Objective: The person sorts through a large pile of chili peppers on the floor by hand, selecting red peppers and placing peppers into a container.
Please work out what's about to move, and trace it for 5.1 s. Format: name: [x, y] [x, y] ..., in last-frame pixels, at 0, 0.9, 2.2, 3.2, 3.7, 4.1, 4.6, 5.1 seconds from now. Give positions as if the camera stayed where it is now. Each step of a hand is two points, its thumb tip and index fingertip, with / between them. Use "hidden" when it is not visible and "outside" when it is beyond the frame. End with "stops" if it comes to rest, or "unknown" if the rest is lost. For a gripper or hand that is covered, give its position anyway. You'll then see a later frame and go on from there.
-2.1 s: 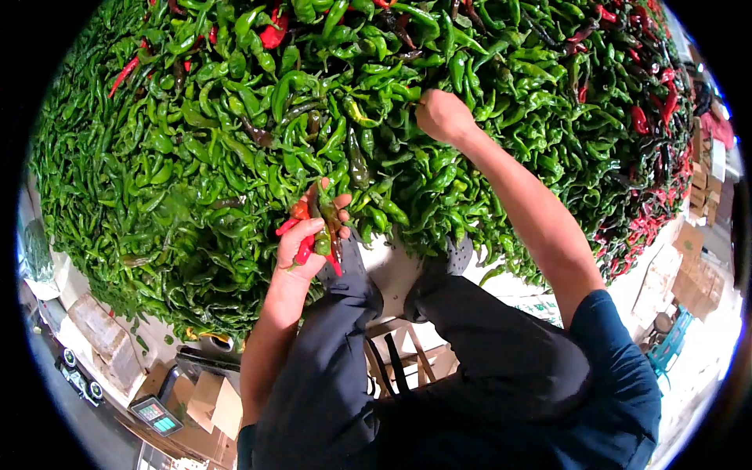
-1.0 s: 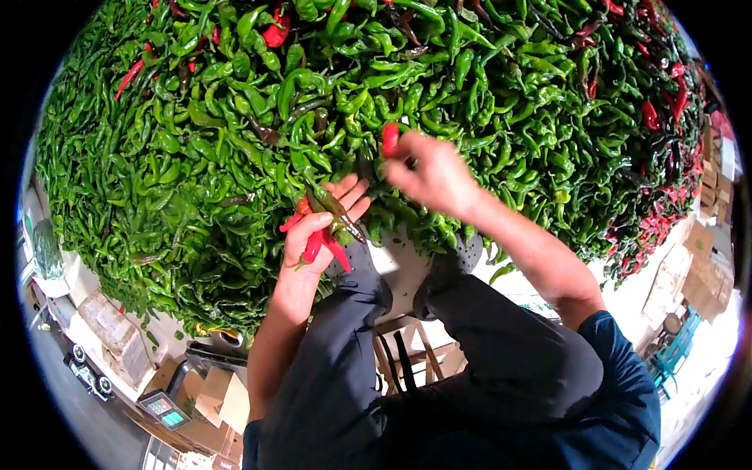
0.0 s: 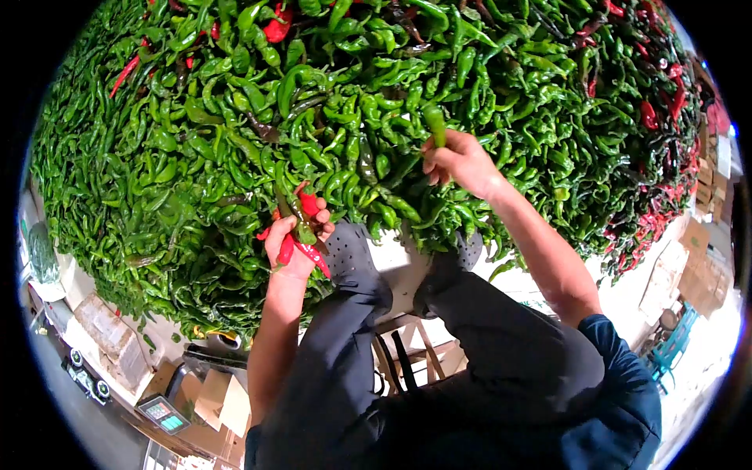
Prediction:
bunch of red and dark green peppers: [295, 229] [310, 229] [318, 231] [302, 241] [320, 242] [326, 248] [325, 255] [289, 259]
short red pepper: [309, 203] [324, 200] [332, 204] [317, 222] [344, 229] [354, 236] [354, 250] [313, 245]
light green pepper: [436, 125] [401, 148] stops
curled green pepper: hidden hidden [356, 199] [333, 203] [372, 204] [382, 215] [384, 233] [338, 227]
dark green leaf: hidden hidden [351, 192] [317, 188] [357, 193] [371, 201] [371, 209] [484, 226]
left hand: [289, 219]/[304, 184] [306, 213]/[326, 181] [317, 226]/[326, 183] [291, 240]/[313, 197] [316, 252]/[349, 208] [331, 255]/[361, 213] [330, 266]/[360, 226] [291, 265]/[318, 223]
right hand: [431, 155]/[426, 153] [468, 161]/[463, 149] [368, 238]/[371, 223] [457, 136]/[456, 138] [423, 170]/[418, 167] [389, 182]/[377, 192] [381, 187]/[379, 194] [501, 224]/[498, 226]

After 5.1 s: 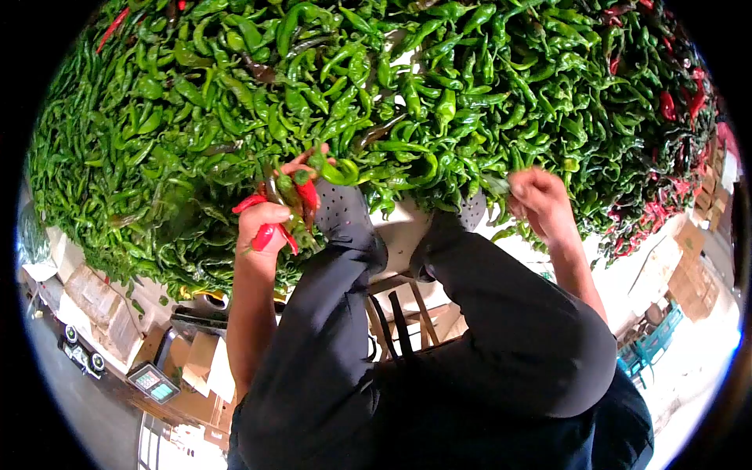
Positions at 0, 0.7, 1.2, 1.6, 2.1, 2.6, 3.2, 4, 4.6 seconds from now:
bunch of red and dark green peppers: [278, 208] [230, 235] [227, 213] [223, 192] [233, 193] [244, 190] [231, 191] [229, 191] [264, 186]
short red pepper: [307, 192] [227, 202] [234, 192] [231, 164] [239, 165] [249, 158] [229, 160] [229, 161] [260, 151]
dark brown pepper: [261, 72] [261, 72] [261, 72] [281, 68] [313, 63] [353, 61] [344, 111] hidden hidden
long dark green pepper: [310, 45] [310, 45] hidden hidden hidden [344, 99] hidden hidden hidden
left hand: [281, 214]/[314, 167] [208, 231]/[215, 186] [209, 222]/[218, 162] [209, 188]/[219, 145] [218, 186]/[228, 151] [232, 186]/[234, 139] [214, 186]/[218, 150] [215, 187]/[221, 152] [243, 181]/[251, 138]
right hand: [515, 184]/[511, 187] [545, 306]/[547, 308] [304, 68]/[312, 34] [254, 74]/[247, 35] [354, 127]/[345, 106] [327, 98]/[313, 68] [342, 120]/[336, 103] [338, 108]/[336, 79] [549, 341]/[552, 342]

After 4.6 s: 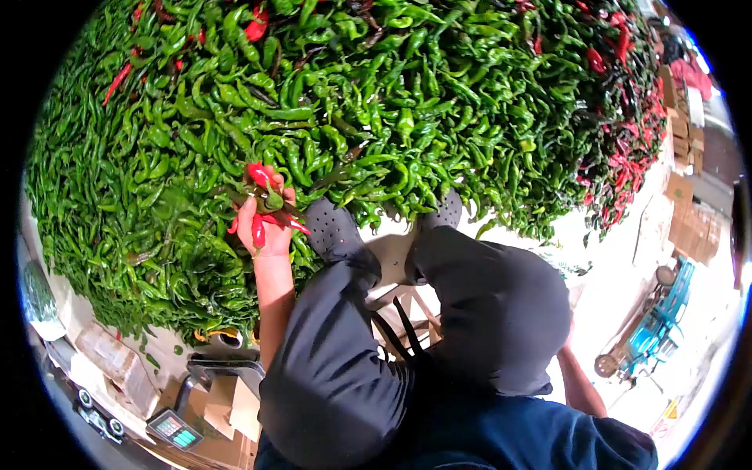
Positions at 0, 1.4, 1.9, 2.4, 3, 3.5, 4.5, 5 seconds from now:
bunch of red and dark green peppers: [267, 204] [259, 210] [215, 234] [234, 227] [239, 227] [239, 230] [243, 224] [241, 224]
short red pepper: [261, 176] [262, 185] [209, 216] [237, 208] [244, 207] [243, 208] [246, 201] [245, 200]
handful of green and brownish peppers: hidden hidden hidden hidden [304, 113] [313, 125] [317, 59] [293, 80]
left hand: [250, 200]/[252, 168] [240, 201]/[250, 172] [191, 240]/[198, 199] [213, 229]/[225, 190] [219, 224]/[234, 189] [218, 226]/[233, 193] [219, 217]/[234, 186] [217, 216]/[233, 186]
right hand: [556, 312]/[560, 313] [253, 109]/[268, 100] [286, 180]/[279, 172] [297, 68]/[277, 60] [322, 96]/[315, 87] [345, 112]/[330, 105] [309, 78]/[312, 74] [283, 98]/[287, 88]

